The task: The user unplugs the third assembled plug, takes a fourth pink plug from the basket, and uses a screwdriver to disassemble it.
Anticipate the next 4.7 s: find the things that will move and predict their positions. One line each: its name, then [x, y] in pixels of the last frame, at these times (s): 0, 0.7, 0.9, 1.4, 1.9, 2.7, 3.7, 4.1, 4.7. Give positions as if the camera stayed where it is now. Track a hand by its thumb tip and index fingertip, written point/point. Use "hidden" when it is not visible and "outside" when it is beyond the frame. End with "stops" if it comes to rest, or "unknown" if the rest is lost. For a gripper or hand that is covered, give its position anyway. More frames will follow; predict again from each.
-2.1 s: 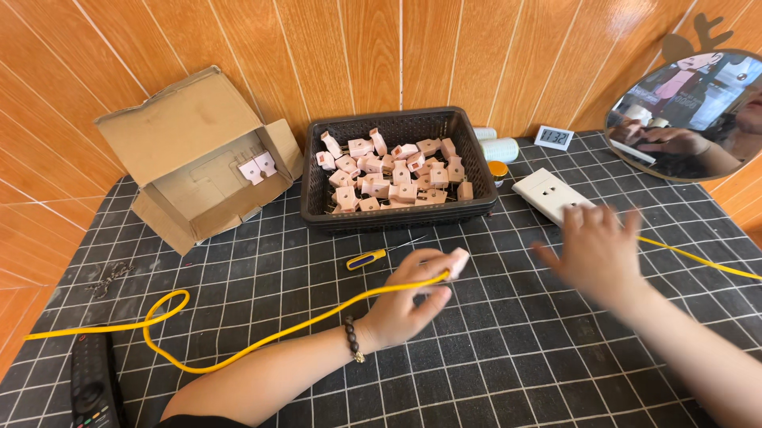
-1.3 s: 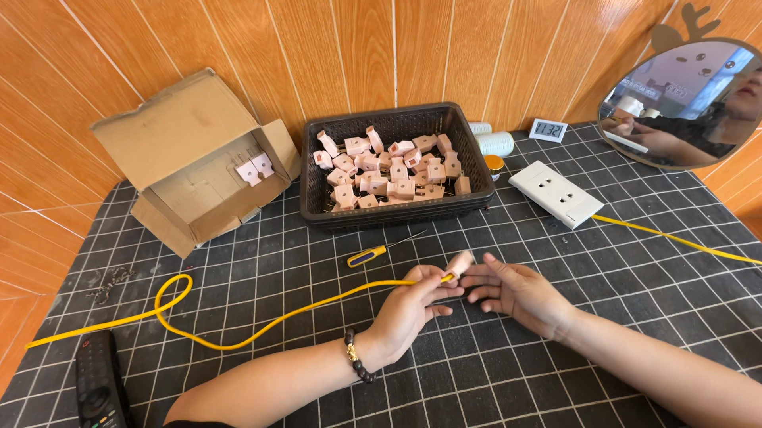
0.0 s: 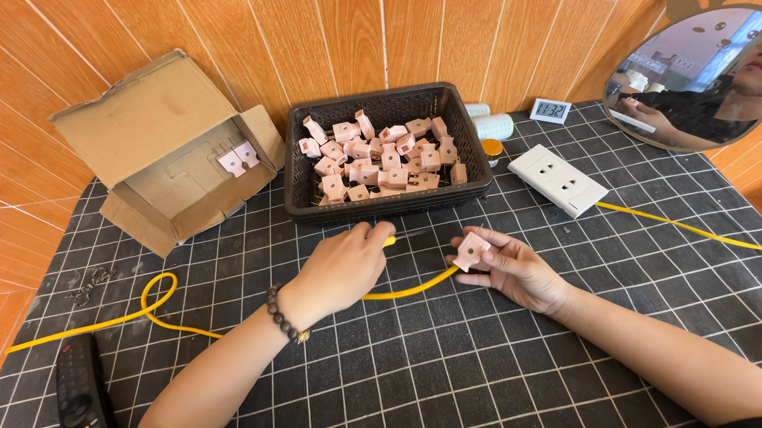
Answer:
yellow-handled screwdriver: [389, 240] [421, 265] [421, 267] [417, 273] [423, 263] [415, 258] [406, 251] stops
yellow cable: [212, 334] [229, 339] [230, 338] [231, 341] [229, 338] [213, 339] [205, 337] [199, 338] [209, 338]
left hand: [375, 256]/[386, 237] [410, 271]/[423, 260] [414, 279]/[420, 264] [411, 285]/[421, 262] [415, 269]/[419, 267] [409, 266]/[414, 261] [400, 264]/[417, 235] [391, 263]/[419, 242] [403, 251]/[408, 250]
right hand: [481, 255]/[461, 229] [480, 261]/[458, 232] [482, 261]/[458, 232] [475, 266]/[459, 236] [475, 263]/[464, 239] stops

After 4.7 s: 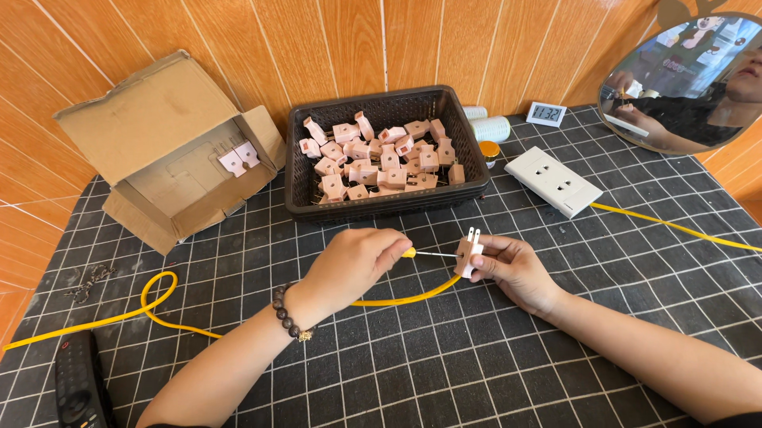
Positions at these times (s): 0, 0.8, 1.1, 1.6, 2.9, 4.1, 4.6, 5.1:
pink plug casing: [469, 257] [469, 259] [469, 258] [471, 258] [468, 258] [471, 268] [475, 268] [506, 240]
yellow-handled screwdriver: [410, 252] [409, 246] [409, 251] [411, 247] [403, 241] [425, 272] [432, 316] [430, 324]
yellow cable: [212, 334] [209, 335] [211, 334] [209, 333] [205, 335] [228, 343] [237, 340] [237, 339]
left hand: [404, 249]/[410, 248] [413, 257]/[421, 235] [409, 249]/[410, 245] [402, 257]/[420, 240] [396, 229]/[401, 237] [434, 283]/[441, 265] [435, 314]/[431, 303] [438, 316]/[431, 307]
right hand: [470, 260]/[461, 240] [470, 262]/[461, 242] [470, 261]/[461, 242] [470, 260]/[461, 241] [469, 258]/[460, 237] [465, 267]/[456, 255] [471, 256]/[463, 252] [490, 232]/[489, 232]

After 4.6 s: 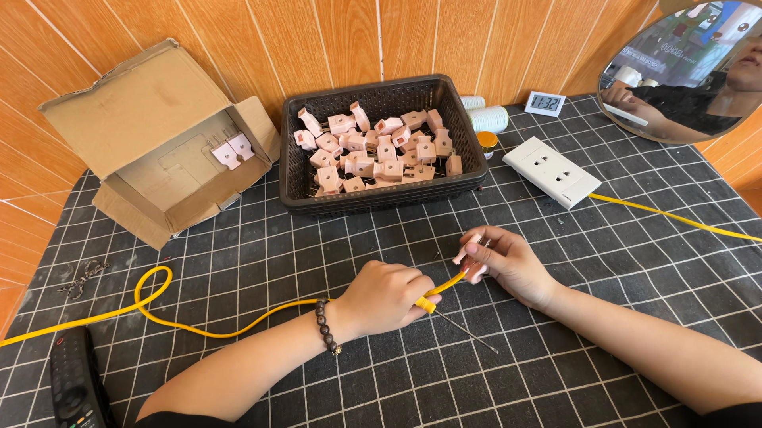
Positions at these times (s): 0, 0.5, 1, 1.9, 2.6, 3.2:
pink plug casing: [472, 258] [502, 229] [493, 230] [503, 218] stops
yellow-handled screwdriver: [429, 307] [426, 314] [426, 319] [424, 323] [425, 333] [428, 310]
left hand: [432, 304]/[428, 293] [435, 307]/[428, 298] [435, 311]/[426, 302] [437, 313]/[430, 305] [442, 319]/[433, 309] [437, 301]/[430, 292]
right hand: [467, 246]/[459, 242] [486, 222]/[485, 222] [485, 227]/[491, 199] [462, 274]/[464, 268] [420, 255]/[413, 255] [491, 242]/[470, 244]

